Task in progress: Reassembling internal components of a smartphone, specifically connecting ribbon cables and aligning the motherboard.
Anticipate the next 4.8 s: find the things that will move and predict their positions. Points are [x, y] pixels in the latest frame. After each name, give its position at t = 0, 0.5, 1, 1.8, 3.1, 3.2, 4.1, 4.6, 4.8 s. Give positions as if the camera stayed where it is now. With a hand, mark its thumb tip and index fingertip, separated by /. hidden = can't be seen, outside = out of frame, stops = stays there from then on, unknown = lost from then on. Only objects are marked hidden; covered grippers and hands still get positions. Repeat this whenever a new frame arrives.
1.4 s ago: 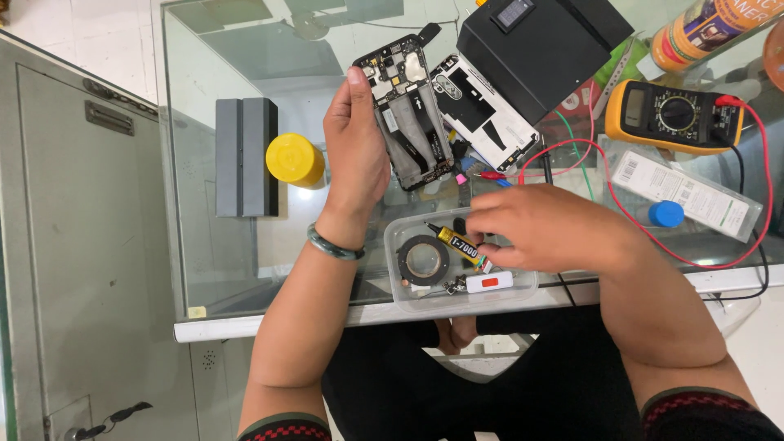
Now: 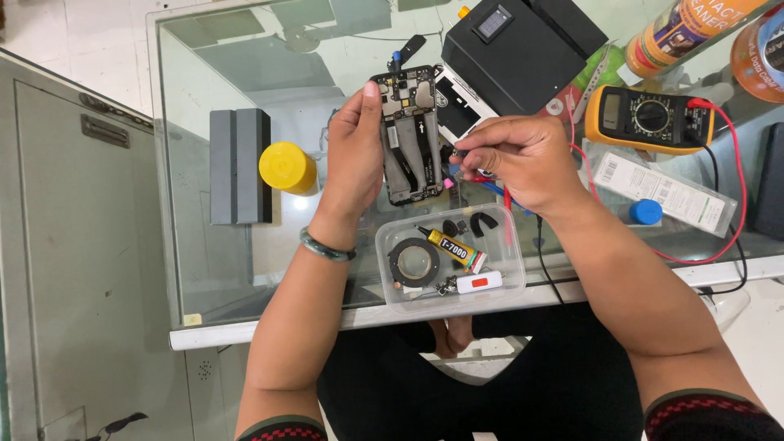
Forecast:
open smartphone chassis with motherboard: [409, 135] [415, 143] [424, 151] [425, 149] [428, 151] stops
tiny phone module with flex connector: [457, 152] [444, 139] [423, 121] [429, 115] stops
left hand: [370, 85]/[383, 119] [378, 101]/[383, 90] [425, 117]/[430, 89] [419, 115]/[423, 94] [430, 116]/[433, 96] [430, 119]/[432, 96] [430, 120]/[434, 97] [430, 118]/[434, 100] [426, 120]/[431, 103]
right hand: [464, 158]/[459, 144] [446, 133]/[448, 121] [426, 115]/[423, 106] [438, 113]/[440, 107] [436, 117]/[440, 113] stops

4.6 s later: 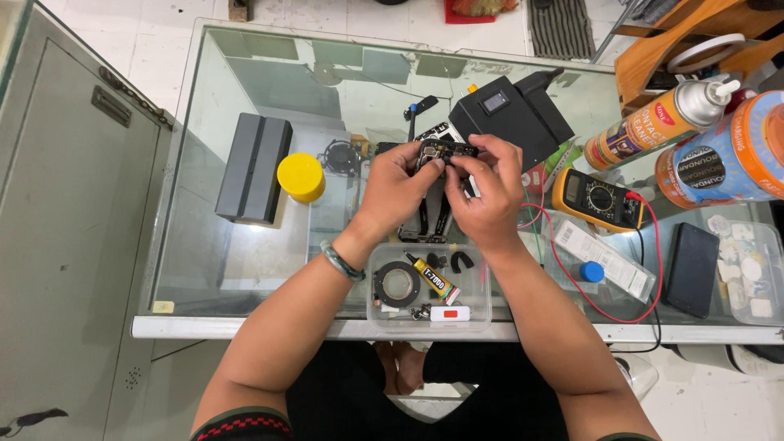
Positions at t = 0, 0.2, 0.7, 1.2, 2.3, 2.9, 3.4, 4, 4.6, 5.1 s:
tiny phone module with flex connector: [447, 159] [448, 160] [449, 160] [449, 160] [450, 161] [451, 160] [455, 160] [460, 160] [475, 162] [471, 156]
left hand: [439, 161]/[443, 148] [434, 162]/[440, 150] [433, 163]/[439, 151] [434, 160]/[440, 147] [440, 159]/[447, 145] [438, 161]/[447, 144] [436, 159]/[450, 144] [443, 165]/[442, 121] [432, 161]/[442, 127] [434, 161]/[444, 130]
right hand: [453, 161]/[455, 160] [453, 161]/[454, 161] [458, 164]/[459, 162] [455, 160]/[456, 161] [455, 163]/[457, 166] [456, 163]/[458, 163] [460, 162]/[465, 163] [465, 162]/[468, 162] [480, 164]/[484, 164] [473, 162]/[476, 154]

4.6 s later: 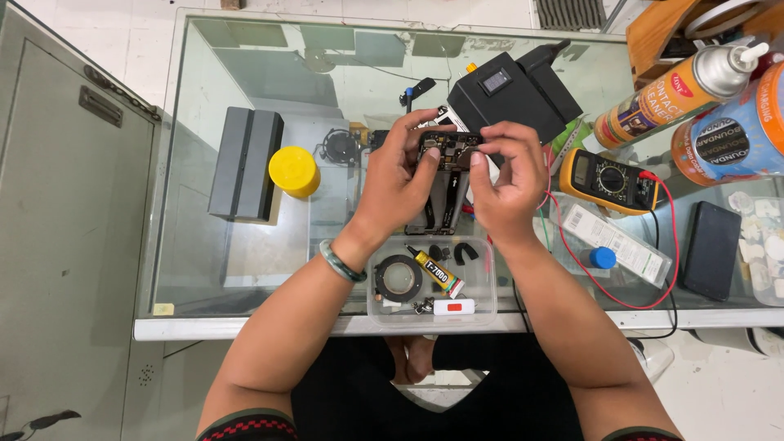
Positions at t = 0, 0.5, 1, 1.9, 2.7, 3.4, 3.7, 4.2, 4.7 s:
open smartphone chassis with motherboard: [442, 181] [442, 180] [443, 181] [444, 182] [441, 179] [428, 167] [431, 169] [439, 178] [442, 179]
tiny phone module with flex connector: [473, 148] [468, 143] [469, 145] [464, 154] [458, 150] [447, 167] [450, 159] [453, 153] [457, 157]
left hand: [427, 149]/[435, 112] [429, 149]/[438, 115] [430, 149]/[442, 121] [431, 150]/[446, 125] [430, 150]/[438, 123] [412, 136]/[417, 109] [416, 139]/[420, 111] [419, 144]/[429, 114] [424, 148]/[436, 117]
right hand: [478, 151]/[482, 150] [470, 148]/[473, 140] [476, 147]/[475, 140] [473, 152]/[468, 152] [465, 152]/[461, 146] [452, 166]/[450, 161] [454, 159]/[453, 155] [458, 153]/[456, 147] [464, 154]/[459, 154]

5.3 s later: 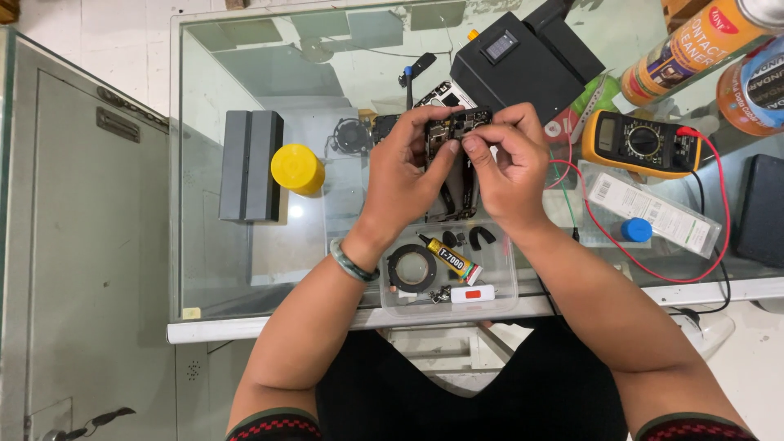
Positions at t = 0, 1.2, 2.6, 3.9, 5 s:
open smartphone chassis with motherboard: [451, 163] [431, 144] [397, 131] [322, 112] [340, 104]
purple phone back cover: [451, 98] [451, 98] [465, 102] [477, 112] [454, 130]
left hand: [450, 142]/[449, 110] [416, 123]/[406, 101] [375, 107]/[359, 83] [274, 88]/[243, 59] [310, 85]/[278, 58]
right hand: [471, 131]/[469, 133] [549, 94]/[534, 96] [507, 116]/[500, 114] [514, 116]/[506, 118] [455, 172]/[448, 164]

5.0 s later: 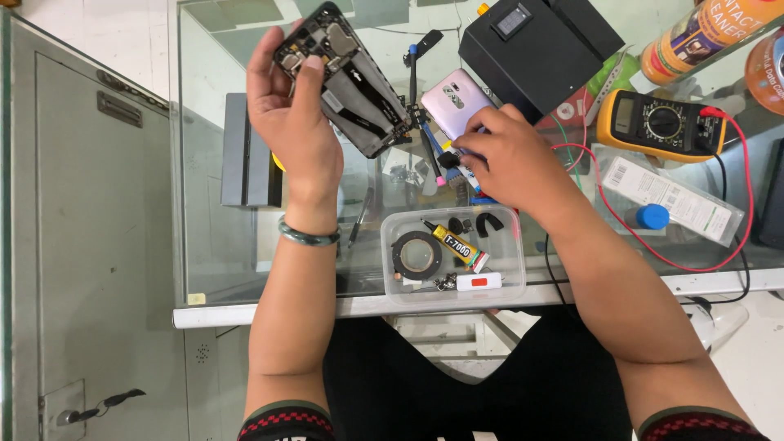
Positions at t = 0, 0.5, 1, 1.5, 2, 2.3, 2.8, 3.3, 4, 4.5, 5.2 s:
open smartphone chassis with motherboard: [343, 83] [327, 78] [346, 85] [356, 86] [338, 79] [374, 95] [333, 85] [361, 96] [405, 120] [434, 136] [440, 139]
purple phone back cover: [463, 110] [483, 112] [483, 112] [483, 112] [476, 113] [476, 116] [545, 52] [475, 113] stops
small black motherboard cover bracket: [418, 118] [418, 118] [418, 118] [418, 118] [418, 118] [418, 118] [418, 118] [418, 116] [470, 89] [454, 107] [456, 108]
left hand: [311, 62]/[277, 33] [278, 62]/[237, 38] [307, 63]/[271, 34] [326, 64]/[299, 36] [303, 65]/[270, 39] [345, 70]/[319, 43] [283, 61]/[257, 37] [334, 67]/[309, 32] [393, 85]/[378, 50] [427, 104]/[420, 72] [436, 111]/[429, 75]
right hand: [464, 156]/[456, 148] [495, 240]/[494, 213] [519, 110]/[505, 114] [458, 146]/[437, 140] [474, 137]/[506, 138] [484, 141]/[507, 116] [563, 74]/[563, 64] [437, 125]/[424, 112] [473, 93]/[484, 79] [466, 122]/[465, 95] [472, 112]/[474, 100]

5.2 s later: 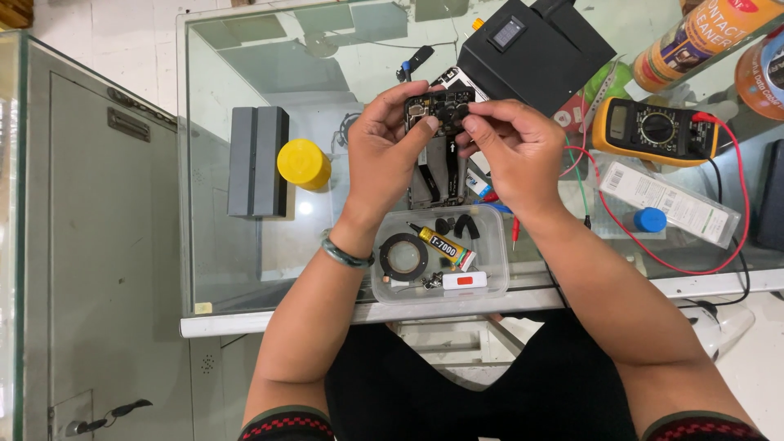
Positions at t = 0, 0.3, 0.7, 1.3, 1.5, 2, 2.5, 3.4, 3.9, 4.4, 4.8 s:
open smartphone chassis with motherboard: [437, 148] [437, 149] [438, 149] [348, 106] [371, 115] [384, 121] [408, 135] [443, 150] stops
small black motherboard cover bracket: [452, 118] [461, 115] [459, 111] [504, 94] [489, 101] [478, 106] [471, 110] [458, 117] [460, 118] [463, 118] [466, 119]
left hand: [432, 121]/[425, 88] [434, 120]/[427, 87] [434, 120]/[429, 88] [316, 76]/[289, 46] [348, 84]/[328, 51] [367, 90]/[351, 57] [398, 101]/[386, 69] [436, 124]/[433, 89] [442, 125]/[438, 92] stops
right hand: [467, 121]/[469, 110] [483, 115]/[473, 102] [472, 124]/[472, 102] [515, 88]/[515, 80] [492, 98]/[507, 85] [486, 102]/[495, 79] [477, 111]/[480, 90] [467, 126]/[474, 117] [467, 126]/[474, 120] [467, 129]/[474, 123] [481, 123]/[483, 114]

